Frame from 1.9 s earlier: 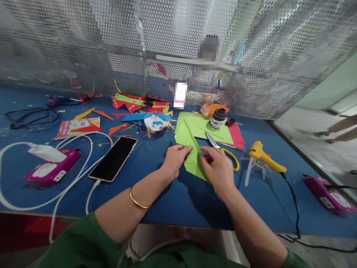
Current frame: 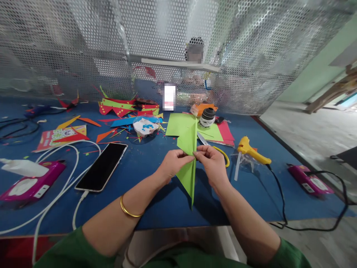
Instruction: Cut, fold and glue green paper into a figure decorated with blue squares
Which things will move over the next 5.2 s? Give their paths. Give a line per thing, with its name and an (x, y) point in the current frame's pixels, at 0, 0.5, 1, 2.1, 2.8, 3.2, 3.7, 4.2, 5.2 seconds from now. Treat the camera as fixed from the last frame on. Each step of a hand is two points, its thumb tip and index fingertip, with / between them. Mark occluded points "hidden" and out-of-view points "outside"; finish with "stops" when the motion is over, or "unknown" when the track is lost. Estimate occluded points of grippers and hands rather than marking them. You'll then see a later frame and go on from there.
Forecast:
green folded paper figure: (190, 158) (188, 156) (188, 154) (188, 154) (189, 157) (189, 157) (188, 158) (186, 165) (183, 170)
left hand: (198, 159)/(196, 158) (197, 161)/(193, 165) (197, 160)/(193, 165) (197, 161)/(192, 166) (198, 162)/(192, 165) (203, 163)/(195, 162) (200, 161)/(194, 164) (200, 172)/(192, 172) (175, 158)/(179, 156)
right hand: (193, 151)/(197, 149) (193, 150)/(195, 149) (191, 152)/(195, 149) (190, 152)/(195, 150) (202, 144)/(197, 149) (192, 151)/(196, 149) (195, 150)/(198, 148) (212, 141)/(217, 140) (204, 182)/(204, 174)

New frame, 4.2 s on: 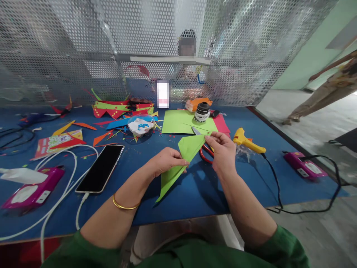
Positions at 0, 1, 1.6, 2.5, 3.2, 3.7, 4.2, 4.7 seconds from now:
green folded paper figure: (181, 160) (180, 165) (171, 175) (175, 169) (171, 170) (171, 167) stops
left hand: (195, 166)/(188, 167) (170, 154)/(175, 153) (186, 186)/(187, 183) (174, 187)/(178, 189) (168, 195)/(172, 195) (168, 192)/(171, 193) (168, 186)/(167, 192) (168, 185)/(167, 191)
right hand: (205, 135)/(210, 134) (201, 176)/(201, 168) (204, 183)/(203, 178) (199, 183)/(197, 174) (182, 194)/(179, 190) (182, 186)/(180, 188) (182, 184)/(183, 188) (181, 183)/(186, 188)

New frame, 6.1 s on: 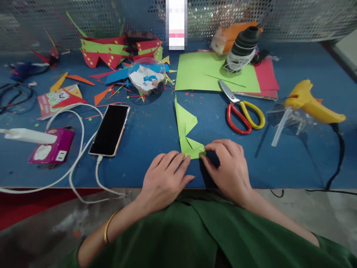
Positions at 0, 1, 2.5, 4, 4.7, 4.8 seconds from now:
left hand: (191, 173)/(190, 158) (186, 169)/(187, 150) (186, 168)/(186, 148) (191, 179)/(188, 158) stops
right hand: (204, 153)/(204, 150) (193, 186)/(189, 160) (191, 184)/(188, 161) (189, 188)/(187, 163) (186, 192)/(186, 163) (190, 191)/(189, 164)

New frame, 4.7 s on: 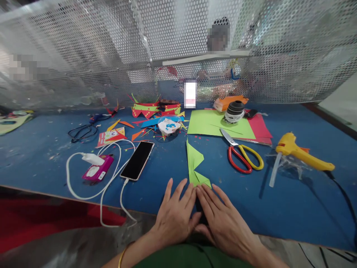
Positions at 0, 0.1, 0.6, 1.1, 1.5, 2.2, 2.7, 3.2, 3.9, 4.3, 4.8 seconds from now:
green folded paper figure: (195, 166) (195, 167) (195, 166) (196, 168) (195, 168) (192, 164) (198, 176) (203, 185) (202, 172) stops
left hand: (200, 210)/(198, 190) (200, 210)/(198, 190) (200, 210)/(196, 189) (200, 207)/(197, 190) (190, 177)/(186, 169) (193, 157)/(192, 154) (200, 170)/(206, 175) (205, 170)/(214, 167) (203, 190)/(206, 189) (201, 193)/(200, 188) (198, 191)/(198, 193)
right hand: (194, 222)/(196, 193) (198, 222)/(198, 195) (204, 221)/(204, 195) (204, 221)/(205, 195) (217, 209)/(209, 187) (215, 213)/(208, 191) (227, 181)/(226, 172) (212, 187)/(211, 186) (219, 189)/(211, 181) (218, 190)/(209, 188) (214, 189)/(212, 191)

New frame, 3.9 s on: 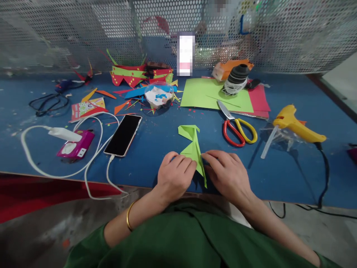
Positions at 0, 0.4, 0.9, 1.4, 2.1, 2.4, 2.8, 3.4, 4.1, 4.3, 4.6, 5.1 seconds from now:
left hand: (193, 165)/(196, 164) (191, 167)/(191, 162) (188, 165)/(188, 167) (186, 163)/(187, 166) (187, 163)/(186, 165) (187, 161)/(187, 166) (187, 162)/(186, 166) (187, 162)/(185, 167) (194, 176)/(199, 165) (195, 176)/(199, 165) (201, 182)/(202, 165) (198, 183)/(200, 167)
right hand: (210, 163)/(202, 156) (208, 164)/(199, 163) (204, 164)/(201, 165) (203, 160)/(204, 166) (201, 159)/(204, 164) (201, 159)/(205, 165) (201, 159)/(206, 165) (203, 160)/(206, 163) (210, 171)/(201, 160) (205, 182)/(198, 164) (209, 173)/(200, 157) (199, 176)/(197, 154)

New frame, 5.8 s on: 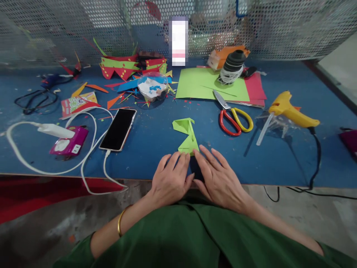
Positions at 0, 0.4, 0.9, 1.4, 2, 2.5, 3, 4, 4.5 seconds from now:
green folded paper figure: (188, 137) (188, 136) (188, 136) (187, 137) (188, 136) (188, 118) (180, 106) (193, 105) (189, 120)
left hand: (191, 171)/(190, 155) (189, 170)/(190, 156) (190, 171)/(188, 157) (190, 171)/(187, 159) (196, 152)/(187, 142) (180, 113)/(180, 119) (152, 97)/(157, 93) (186, 106)/(184, 107) (187, 115)/(184, 122)
right hand: (195, 178)/(193, 154) (200, 177)/(198, 156) (195, 175)/(196, 154) (195, 175)/(195, 155) (210, 168)/(205, 149) (220, 138)/(219, 121) (220, 96)/(214, 96) (202, 109)/(206, 98) (207, 108)/(201, 108)

